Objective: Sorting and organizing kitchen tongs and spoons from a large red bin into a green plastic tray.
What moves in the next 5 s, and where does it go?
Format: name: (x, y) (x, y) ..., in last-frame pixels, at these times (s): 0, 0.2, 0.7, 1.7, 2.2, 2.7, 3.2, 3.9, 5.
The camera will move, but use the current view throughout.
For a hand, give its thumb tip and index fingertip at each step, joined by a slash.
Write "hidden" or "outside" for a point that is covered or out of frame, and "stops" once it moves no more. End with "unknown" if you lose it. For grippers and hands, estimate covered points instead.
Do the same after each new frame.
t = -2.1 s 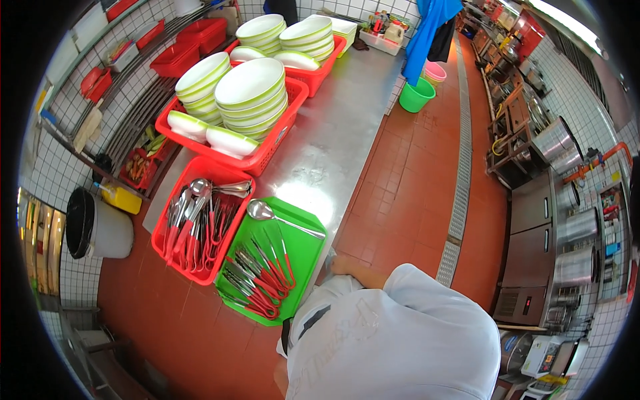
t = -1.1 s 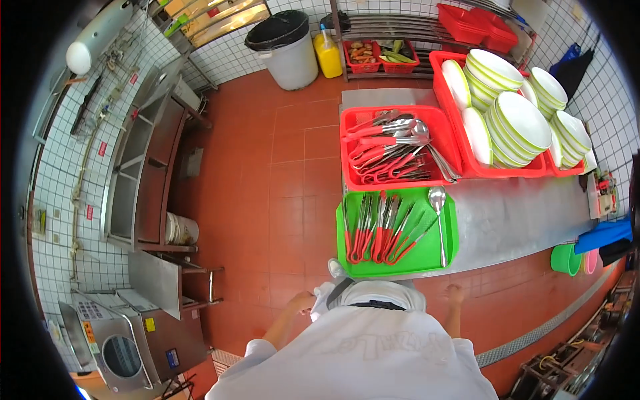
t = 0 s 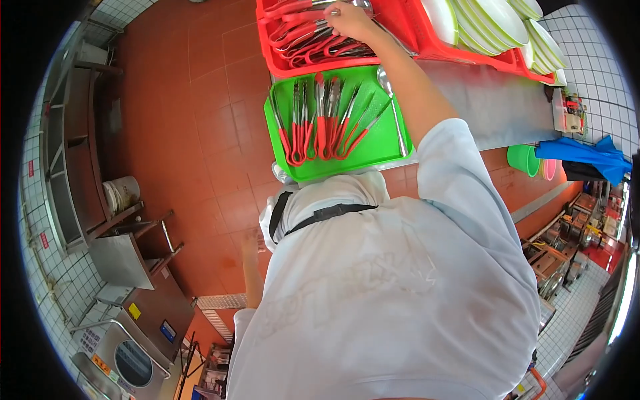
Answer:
red-handled steel tongs: hidden hidden (315, 25) (352, 10) (409, 47) (395, 119) (365, 139) (351, 133) (346, 129)
left hand: (254, 229)/(258, 229) (257, 229)/(261, 229) (254, 224)/(257, 224) (248, 197)/(251, 197) (254, 208)/(257, 209) unknown
right hand: (327, 17)/(326, 14) (313, 17)/(311, 10) (298, 34)/(311, 21) (376, 18)/(370, 23) (436, 73)/(422, 74) (396, 155)/(399, 147) (367, 173)/(369, 166) (346, 172)/(350, 166) (374, 151)/(377, 152)

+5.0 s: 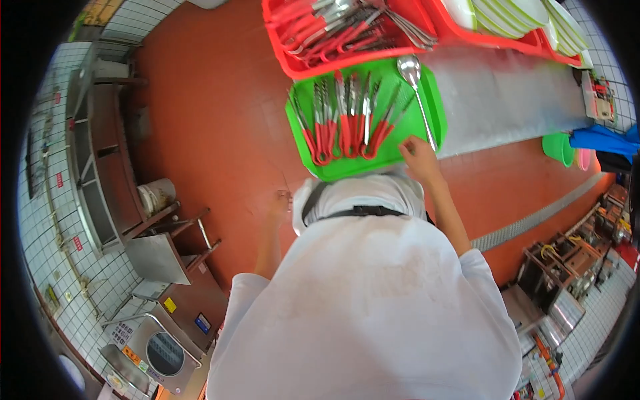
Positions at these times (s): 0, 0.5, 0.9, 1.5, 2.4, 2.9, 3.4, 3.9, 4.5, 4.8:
red-handled steel tongs: hidden (306, 2) (306, 2) (312, 3) (310, 17) (347, 75) (382, 100) (457, 117) (426, 134) (404, 136)
right hand: (401, 147)/(405, 148) (402, 151)/(403, 157) (413, 142)/(407, 146) (413, 140)/(407, 147) (406, 138)/(400, 142) (386, 122)/(381, 123) (359, 123)/(359, 118) (426, 133)/(438, 115) (419, 155)/(437, 155) (397, 148)/(419, 150)

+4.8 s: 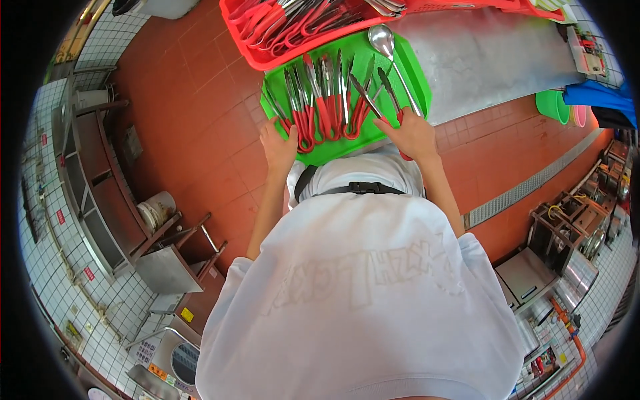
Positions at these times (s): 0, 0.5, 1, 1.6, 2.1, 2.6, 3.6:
red-handled steel tongs: (385, 110) (370, 105) (358, 100) stops
left hand: (294, 127)/(275, 117) (289, 127)/(273, 118) (288, 128)/(274, 120) (285, 127)/(274, 120) (260, 64)/(254, 57) (270, 19)/(260, 9) (247, 11)/(234, 14)
right hand: (379, 123)/(404, 121) (361, 116)/(389, 107) (351, 110)/(373, 94) (379, 97)/(386, 98) (389, 111)/(395, 112) (385, 111)/(391, 112) unknown

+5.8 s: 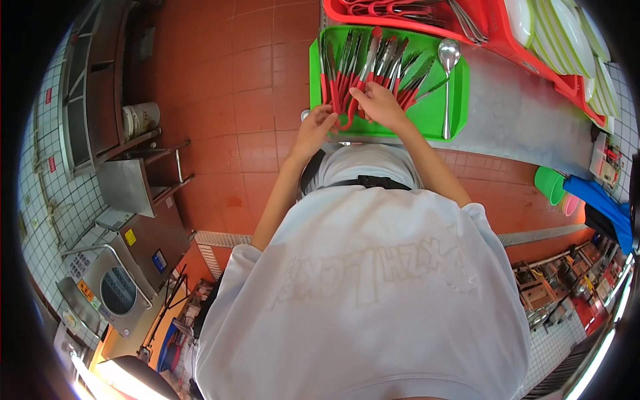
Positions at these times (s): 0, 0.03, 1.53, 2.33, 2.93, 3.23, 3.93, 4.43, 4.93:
red-handled steel tongs: hidden hidden outside outside outside outside (328, 89) (353, 85) (359, 77)
left hand: (334, 114)/(334, 109) (335, 114)/(334, 109) (322, 37)/(317, 31) outside outside outside (318, 122)/(295, 113) (340, 117)/(315, 105) (355, 106)/(326, 92)
right hand: (351, 91)/(362, 99) (351, 91)/(361, 99) (423, 118)/(417, 128) (422, 119)/(417, 132) (420, 121)/(411, 132) (421, 121)/(412, 131) stops

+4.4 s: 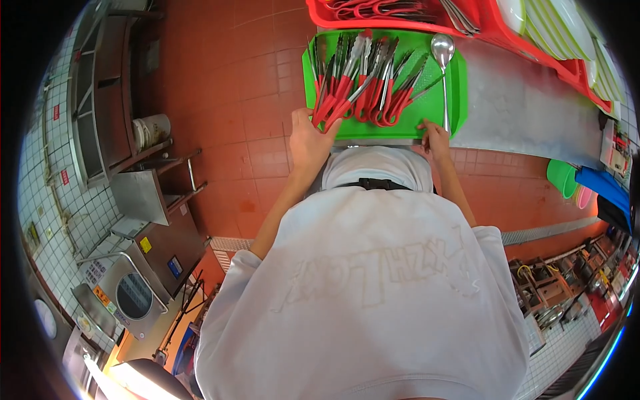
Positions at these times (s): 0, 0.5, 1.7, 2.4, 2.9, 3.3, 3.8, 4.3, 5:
red-handled steel tongs: (345, 90) (350, 82) stops
red-handled steel tongs: hidden hidden outside outside outside outside (422, 77) (405, 88) (396, 87)
left hand: (338, 122)/(313, 111) (352, 110)/(322, 98) (323, 41)/(312, 34) outside outside (302, 20)/(309, 19) (381, 103)/(387, 101) (388, 124)/(391, 123) (348, 107)/(355, 104)
right hand: (426, 120)/(419, 128) (425, 120)/(418, 128) (424, 121)/(416, 129) (422, 121)/(413, 130) (422, 121)/(414, 131) (419, 124)/(414, 131) (396, 109)/(389, 104) (391, 107)/(398, 109) (382, 85)/(409, 96)

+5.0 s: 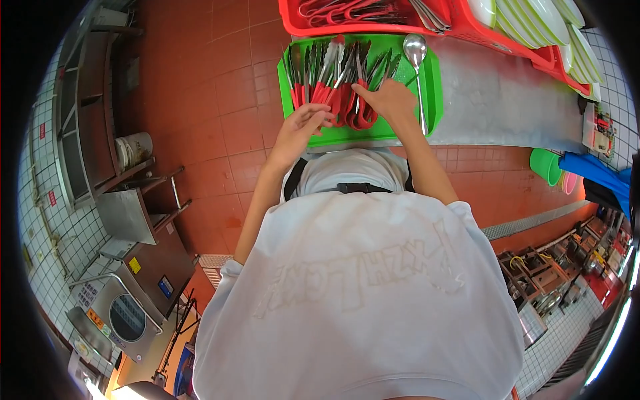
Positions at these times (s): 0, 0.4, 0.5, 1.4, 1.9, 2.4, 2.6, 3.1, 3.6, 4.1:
red-handled steel tongs: hidden hidden hidden outside outside outside (328, 37) (412, 124) (382, 104) (384, 98)
left hand: (324, 113)/(330, 109) (317, 109)/(324, 106) (318, 105)/(324, 102) outside outside (277, 6)/(278, 19) (303, 52)/(327, 65) (395, 145)/(397, 146) (347, 125)/(348, 123) (349, 122)/(349, 118)
right hand: (357, 89)/(384, 98) (357, 83)/(388, 93) (372, 71)/(394, 79) (389, 122)/(397, 139) (389, 120)/(397, 138) (394, 120)/(396, 140) (401, 112)/(392, 122) (415, 135)/(405, 123) (377, 118)/(391, 119) (373, 107)/(398, 110)

